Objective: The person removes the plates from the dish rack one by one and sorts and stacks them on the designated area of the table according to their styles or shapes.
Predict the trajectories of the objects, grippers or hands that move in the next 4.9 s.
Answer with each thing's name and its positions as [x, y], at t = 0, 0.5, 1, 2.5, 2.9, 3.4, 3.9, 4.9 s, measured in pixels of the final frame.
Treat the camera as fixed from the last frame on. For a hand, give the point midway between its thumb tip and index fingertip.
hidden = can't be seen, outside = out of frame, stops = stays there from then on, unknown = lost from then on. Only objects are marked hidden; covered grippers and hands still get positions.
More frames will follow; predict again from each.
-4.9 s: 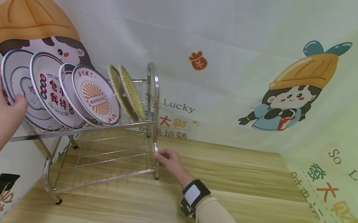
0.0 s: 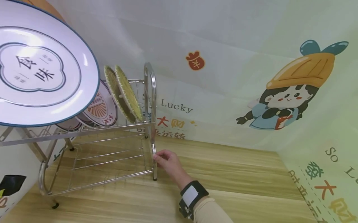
blue-rimmed white plate with flower emblem: hidden hidden [103, 117] [129, 136] [138, 139] [150, 144] [163, 147] [188, 153]
right hand: [152, 153] [152, 153] [152, 152] [165, 139] [171, 142] [181, 144] [191, 145] [210, 152]

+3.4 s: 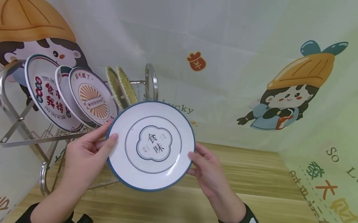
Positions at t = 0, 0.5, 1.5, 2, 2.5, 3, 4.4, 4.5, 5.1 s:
blue-rimmed white plate with flower emblem: [152, 145] [164, 148] [189, 153] [194, 155] [194, 163] [193, 169] stops
left hand: [116, 126] [100, 118] [45, 90] [40, 91] [43, 92] [42, 93] [45, 91] [45, 91] [49, 92]
right hand: [183, 144] [193, 146] [212, 152] [212, 157] [209, 166] [207, 171] stops

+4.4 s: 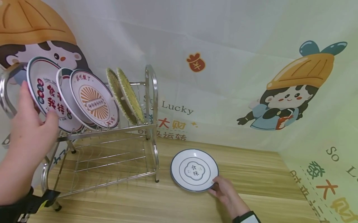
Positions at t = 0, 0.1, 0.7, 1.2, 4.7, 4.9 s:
teal-rimmed plate with red lettering: [53, 96] [53, 96] [52, 96] [53, 95] hidden [62, 86]
right hand: [207, 173] [207, 174] [209, 172] [216, 169] [215, 165] [214, 165]

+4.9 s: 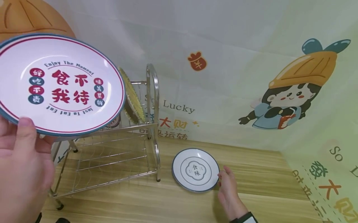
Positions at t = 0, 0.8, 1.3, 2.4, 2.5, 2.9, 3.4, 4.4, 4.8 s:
teal-rimmed plate with red lettering: [63, 85] [116, 108] [144, 121] [175, 142] [175, 142] [177, 144] [185, 142] [199, 143] [201, 144]
left hand: [27, 107] [79, 118] [108, 129] [141, 145] [141, 145] [140, 143] [132, 135] [59, 83] [68, 87]
right hand: [216, 164] [209, 156] [199, 146] [199, 147] [199, 147] [201, 148] [206, 148] [217, 150] [219, 151]

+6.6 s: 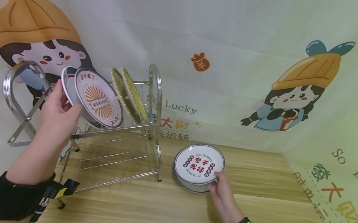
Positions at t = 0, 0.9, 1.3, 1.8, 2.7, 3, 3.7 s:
right hand: [210, 166] [210, 169] [213, 166] [213, 170] [209, 173] [209, 173] [215, 166]

